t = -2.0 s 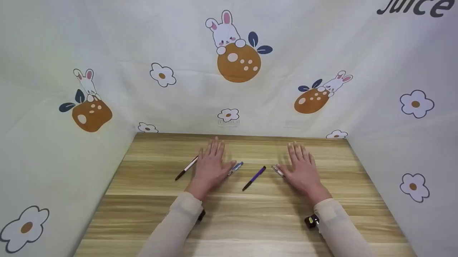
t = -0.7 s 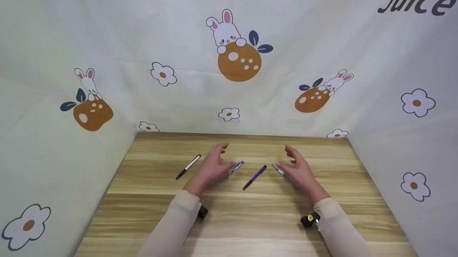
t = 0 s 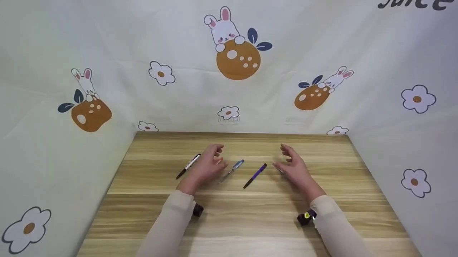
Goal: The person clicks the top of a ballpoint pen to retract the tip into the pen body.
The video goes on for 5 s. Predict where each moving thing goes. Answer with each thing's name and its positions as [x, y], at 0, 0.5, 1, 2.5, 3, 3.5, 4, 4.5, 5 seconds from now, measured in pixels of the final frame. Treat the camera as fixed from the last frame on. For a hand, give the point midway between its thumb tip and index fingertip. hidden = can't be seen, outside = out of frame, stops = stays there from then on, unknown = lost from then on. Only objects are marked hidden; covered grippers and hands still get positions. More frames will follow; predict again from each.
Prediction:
left hand: [223, 157] [217, 159] [214, 159] [196, 160] [192, 161] [189, 162] [186, 164] stops
right hand: [275, 155] [270, 156] [263, 155] [241, 152] [234, 151] [227, 152] [221, 152] [215, 152] [210, 154]

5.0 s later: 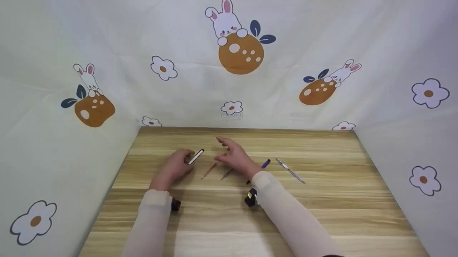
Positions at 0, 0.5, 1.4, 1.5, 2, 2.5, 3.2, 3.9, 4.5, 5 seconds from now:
white pen with black grip: [192, 161] [193, 160] [193, 160] [193, 161] [192, 161] [197, 158] [210, 154] [225, 156] [236, 159] [242, 157]
left hand: [190, 162] [190, 164] [189, 165] [190, 165] [188, 165] [194, 163] [207, 159] [223, 162] [234, 163] [239, 164]
right hand: [213, 149] [213, 150] [208, 151] [208, 152] [207, 152] [211, 150] [222, 142] [233, 141] [236, 142] [240, 143]

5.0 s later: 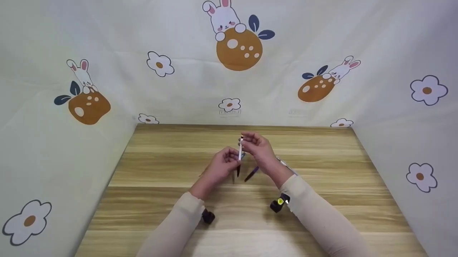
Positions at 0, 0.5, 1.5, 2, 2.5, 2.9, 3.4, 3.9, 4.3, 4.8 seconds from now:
white pen with black grip: [240, 155] [243, 156] [245, 157] [247, 156] [247, 157] [247, 156] [247, 155] [245, 155] [238, 153] [230, 152]
left hand: [237, 161] [240, 161] [243, 161] [244, 161] [244, 161] [245, 161] [245, 161] [243, 160] [234, 159] [227, 158]

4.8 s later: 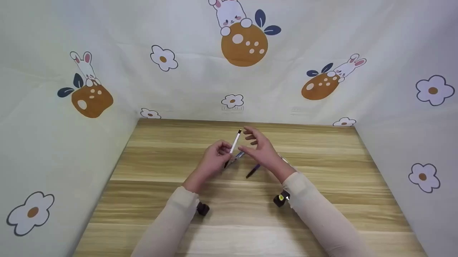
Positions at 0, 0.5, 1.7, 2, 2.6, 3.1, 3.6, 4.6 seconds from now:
white pen with black grip: [233, 148] [227, 149] [214, 149] [210, 150] [204, 151] [200, 152] [196, 152] [193, 153]
left hand: [229, 154] [223, 154] [212, 153] [206, 153] [202, 153] [196, 155] [193, 155] [189, 156]
right hand: [238, 139] [236, 139] [225, 141] [222, 141] [217, 143] [214, 144] [211, 145] [211, 146]

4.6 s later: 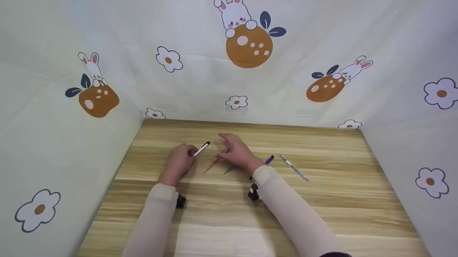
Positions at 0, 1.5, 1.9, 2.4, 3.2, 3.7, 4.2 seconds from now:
orange translucent pen: [215, 161] [215, 161] [217, 159] [218, 159] [220, 159] [223, 157] [232, 154]
left hand: [193, 157] [207, 158] [213, 162] [213, 164] [213, 164] [218, 162] [224, 161]
right hand: [215, 147] [231, 150] [233, 152] [233, 154] [235, 154] [237, 152] [243, 147]

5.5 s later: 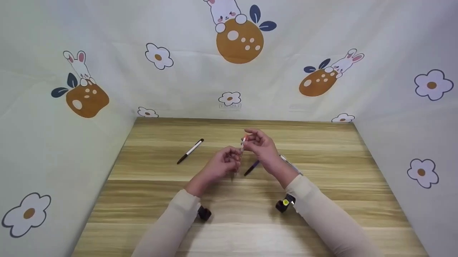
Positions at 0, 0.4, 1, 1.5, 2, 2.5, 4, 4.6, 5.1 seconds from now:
orange translucent pen: [242, 149] [243, 152] [245, 153] [246, 154] [247, 155] [247, 154] [241, 151] [233, 150] [223, 151]
left hand: [237, 161] [239, 163] [241, 163] [242, 163] [243, 163] [243, 163] [237, 162] [226, 160] [217, 159]

